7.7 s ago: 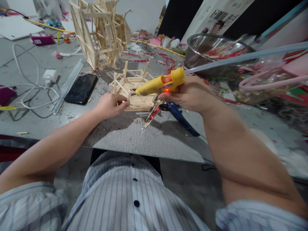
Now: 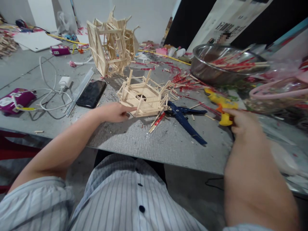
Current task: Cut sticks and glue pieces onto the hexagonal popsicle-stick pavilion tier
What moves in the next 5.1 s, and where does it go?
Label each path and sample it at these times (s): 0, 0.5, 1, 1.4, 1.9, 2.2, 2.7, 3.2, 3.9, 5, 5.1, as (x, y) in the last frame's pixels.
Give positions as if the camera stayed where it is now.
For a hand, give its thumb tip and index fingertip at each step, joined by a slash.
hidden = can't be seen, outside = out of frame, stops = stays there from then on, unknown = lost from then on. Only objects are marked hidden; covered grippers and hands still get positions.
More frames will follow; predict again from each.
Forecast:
yellow hot glue gun: (223, 107) (218, 109) (215, 111) stops
left hand: (126, 117)/(136, 112) (130, 112)/(135, 112) (120, 96)/(123, 96) (128, 100)/(126, 99) (129, 100)/(128, 103) (129, 101)/(127, 103) (127, 99)/(126, 101) (125, 95)/(122, 99) (138, 117)/(136, 116) (144, 117)/(140, 114) (144, 117)/(140, 114)
right hand: (218, 112)/(227, 110) (215, 114)/(220, 111) (223, 110)/(229, 109) (141, 95)/(140, 98) (132, 99)/(132, 103) (129, 99)/(130, 99) (127, 94)/(128, 99) (209, 78)/(196, 86) unknown

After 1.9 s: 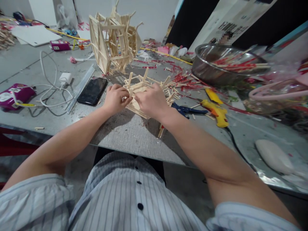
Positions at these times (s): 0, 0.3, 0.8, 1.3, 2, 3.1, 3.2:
left hand: (131, 98)/(129, 101) (130, 99)/(129, 101) (128, 97)/(127, 99) (127, 92)/(124, 97) (140, 115)/(137, 114) (146, 115)/(141, 112) (146, 115)/(141, 113)
right hand: (134, 96)/(133, 101) (131, 96)/(132, 97) (130, 91)/(131, 97) (214, 76)/(200, 85) unknown

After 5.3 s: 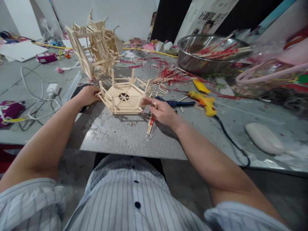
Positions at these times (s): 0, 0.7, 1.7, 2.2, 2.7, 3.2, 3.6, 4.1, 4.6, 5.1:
thin wooden stick: hidden (100, 76) (140, 112) (137, 106) (137, 108) (134, 109) (134, 109) (136, 108) (135, 111) (132, 108)
left hand: (103, 99)/(102, 97) (98, 82)/(101, 77) (137, 113)/(137, 116) (133, 107)/(128, 99) (130, 107)/(131, 105) (127, 106)/(127, 110) (126, 100)/(124, 112) (133, 103)/(129, 112) (145, 117)/(140, 116) (139, 108)/(131, 115)
right hand: (147, 108)/(139, 100) (150, 104)/(147, 98) (141, 116)/(139, 113) (146, 107)/(145, 109) (144, 113)/(141, 112) (140, 116)/(138, 113) (140, 115)/(136, 114) (145, 106)/(143, 113) (138, 117)/(138, 115) (143, 111)/(141, 112)

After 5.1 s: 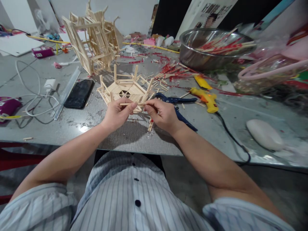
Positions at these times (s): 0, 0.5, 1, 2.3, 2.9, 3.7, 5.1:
hexagonal wooden stick pavilion tier: (125, 93) (125, 93) (125, 93) (125, 93) (129, 97) (128, 100) (124, 95)
thin wooden stick: (133, 104) (139, 110) (133, 104) (141, 110) hidden hidden (92, 70)
left hand: (141, 103)/(132, 111) (139, 112)/(135, 118) (135, 102)/(133, 110) (138, 113)/(137, 113) (123, 92)/(122, 94) (125, 100)/(126, 101) (102, 67)/(95, 75)
right hand: (144, 107)/(142, 109) (143, 109)/(143, 113) (148, 103)/(150, 109) (167, 90)/(165, 97) (174, 84)/(174, 85) (135, 104)/(132, 94) (141, 97)/(141, 96)

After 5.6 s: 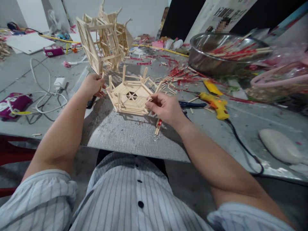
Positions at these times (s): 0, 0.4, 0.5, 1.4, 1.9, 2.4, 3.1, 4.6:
hexagonal wooden stick pavilion tier: (131, 96) (130, 97) (130, 97) (132, 98) (131, 99) (128, 99) (129, 103) (130, 106)
thin wooden stick: (102, 80) (81, 60) (60, 39) (113, 112) hidden hidden hidden hidden
left hand: (111, 81)/(105, 85) (83, 61)/(85, 64) (74, 47)/(76, 51) (113, 116)/(109, 120) (105, 105)/(103, 109) (107, 100)/(103, 105) unknown
right hand: (143, 104)/(144, 102) (159, 92)/(155, 90) (160, 89)/(162, 80) (147, 105)/(143, 101) (165, 88)/(159, 86) (145, 108)/(135, 106) (157, 94)/(153, 92) (149, 108)/(149, 106)

